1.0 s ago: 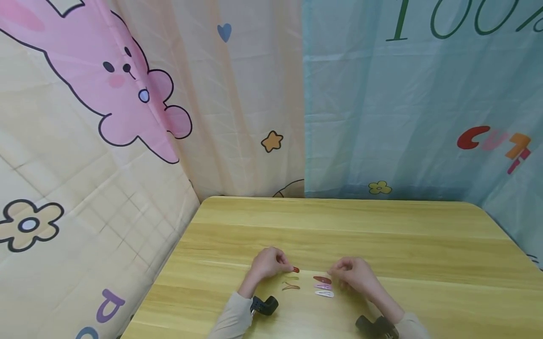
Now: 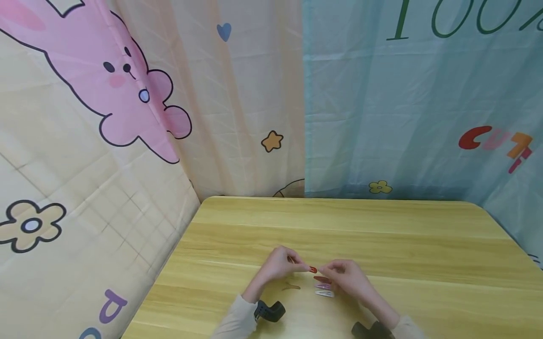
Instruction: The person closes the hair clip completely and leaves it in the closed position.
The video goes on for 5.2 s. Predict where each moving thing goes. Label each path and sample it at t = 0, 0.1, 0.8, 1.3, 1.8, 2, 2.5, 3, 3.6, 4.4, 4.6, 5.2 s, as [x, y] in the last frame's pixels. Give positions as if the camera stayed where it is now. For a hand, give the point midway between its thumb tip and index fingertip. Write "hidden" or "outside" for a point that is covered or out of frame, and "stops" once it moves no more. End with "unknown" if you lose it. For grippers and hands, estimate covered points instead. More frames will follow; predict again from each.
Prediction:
red snap hair clip: [312, 269] [313, 270] [316, 271] [322, 264] [322, 263] stops
left hand: [305, 271] [307, 272] [311, 275] [314, 267] [313, 265] [313, 265] [311, 265] [310, 266] [310, 265] [309, 263] [309, 263] [301, 256]
right hand: [318, 274] [317, 274] [317, 276] [323, 268] [322, 267] [322, 267] [322, 267] [320, 267] [320, 267] [320, 266] [320, 266] [325, 265]

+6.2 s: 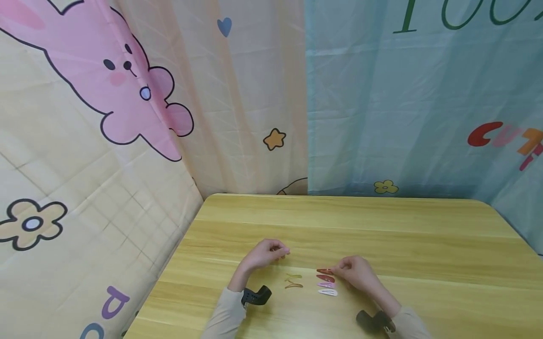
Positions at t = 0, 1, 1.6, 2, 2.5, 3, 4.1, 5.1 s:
yellow snap hair clip: [294, 276] [296, 277] [296, 275] [295, 272] [295, 272] [294, 274] [311, 268] [318, 263]
left hand: [286, 254] [287, 276] [287, 277] [287, 274] [284, 277] [285, 277] [304, 271] [311, 261]
right hand: [333, 275] [333, 269] [332, 266] [331, 267] [330, 267] [330, 268] [317, 276] [321, 267]

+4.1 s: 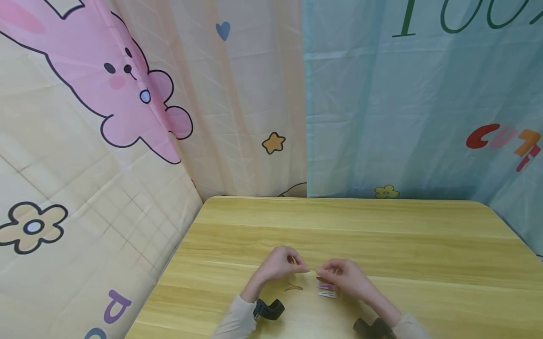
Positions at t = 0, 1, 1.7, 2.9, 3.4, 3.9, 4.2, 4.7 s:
yellow snap hair clip: [311, 269] [318, 264] stops
left hand: [305, 272] [311, 262] stops
right hand: [318, 277] [321, 268] stops

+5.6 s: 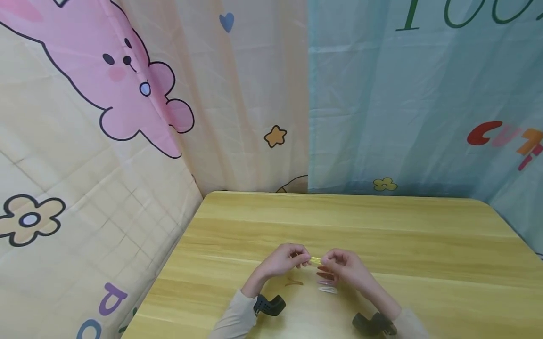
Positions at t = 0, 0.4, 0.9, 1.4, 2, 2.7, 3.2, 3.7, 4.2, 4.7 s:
yellow snap hair clip: [316, 261] [320, 255] [326, 256] [326, 260] stops
orange snap hair clip: [294, 282] [294, 282] [294, 282] [294, 282] [294, 282] [294, 282] [296, 282] [308, 279] [312, 274] [316, 268]
left hand: [309, 262] [302, 257] [291, 255] [283, 273] [286, 289] [288, 292] [288, 290] [298, 285] [308, 281] [311, 273]
right hand: [321, 264] [326, 257] [331, 258] [333, 262] [334, 263] [334, 262] [331, 262] [321, 271] [317, 280] [321, 274]

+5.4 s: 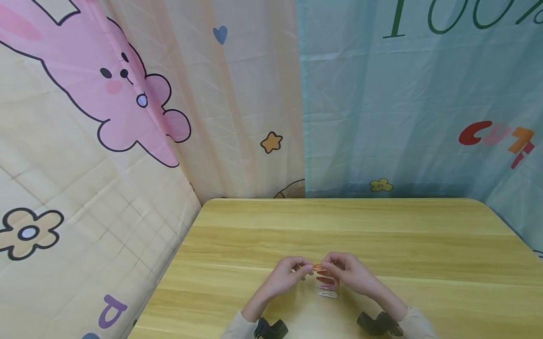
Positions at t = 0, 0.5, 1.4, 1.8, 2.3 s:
orange snap hair clip: [318, 267] [318, 269] [318, 270] [315, 269] [323, 256]
left hand: [312, 270] [310, 273] [310, 273] [307, 273] [299, 263]
right hand: [320, 271] [321, 272] [320, 272] [321, 273] [329, 260]

